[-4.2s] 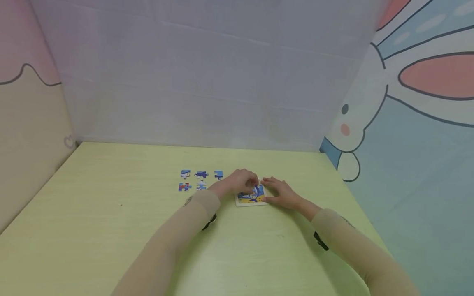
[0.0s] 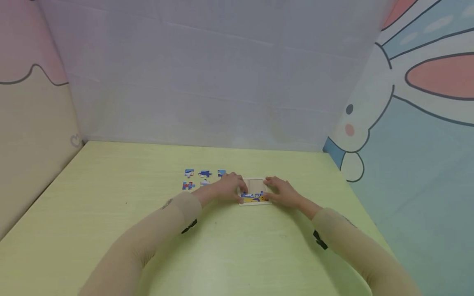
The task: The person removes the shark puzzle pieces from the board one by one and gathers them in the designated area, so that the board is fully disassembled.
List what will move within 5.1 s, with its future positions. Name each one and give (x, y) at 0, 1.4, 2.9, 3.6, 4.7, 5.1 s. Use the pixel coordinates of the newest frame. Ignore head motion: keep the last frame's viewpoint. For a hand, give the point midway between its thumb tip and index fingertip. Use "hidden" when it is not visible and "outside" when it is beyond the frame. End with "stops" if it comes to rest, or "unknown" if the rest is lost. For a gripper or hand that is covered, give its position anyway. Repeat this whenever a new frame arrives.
yellow and blue corner puzzle piece: (245, 198) (245, 198) (216, 189) (187, 201) stops
left hand: (245, 198) (243, 197) (214, 187) (186, 196) (186, 194) (200, 187)

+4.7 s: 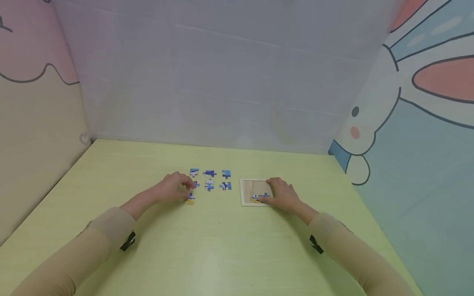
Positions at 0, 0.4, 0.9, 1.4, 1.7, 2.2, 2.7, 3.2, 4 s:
blue, white and yellow edge puzzle piece: (257, 198) (257, 198) (257, 198) (257, 198) (258, 198) (257, 199) (257, 198) (257, 198) (244, 197)
left hand: (190, 193) (204, 186) (236, 186) (256, 196) (256, 199) (255, 200) (255, 199) (256, 198) (240, 199)

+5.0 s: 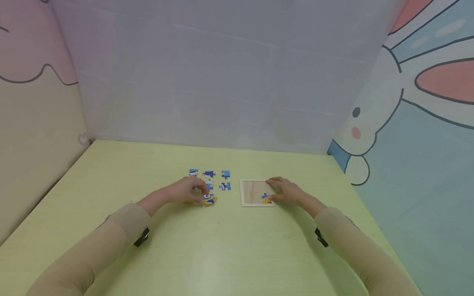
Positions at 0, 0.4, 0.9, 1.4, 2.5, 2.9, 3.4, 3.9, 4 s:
left hand: (205, 200) (202, 200) (203, 199) (225, 195) (261, 197) (265, 198) (264, 197) (264, 194) (262, 192)

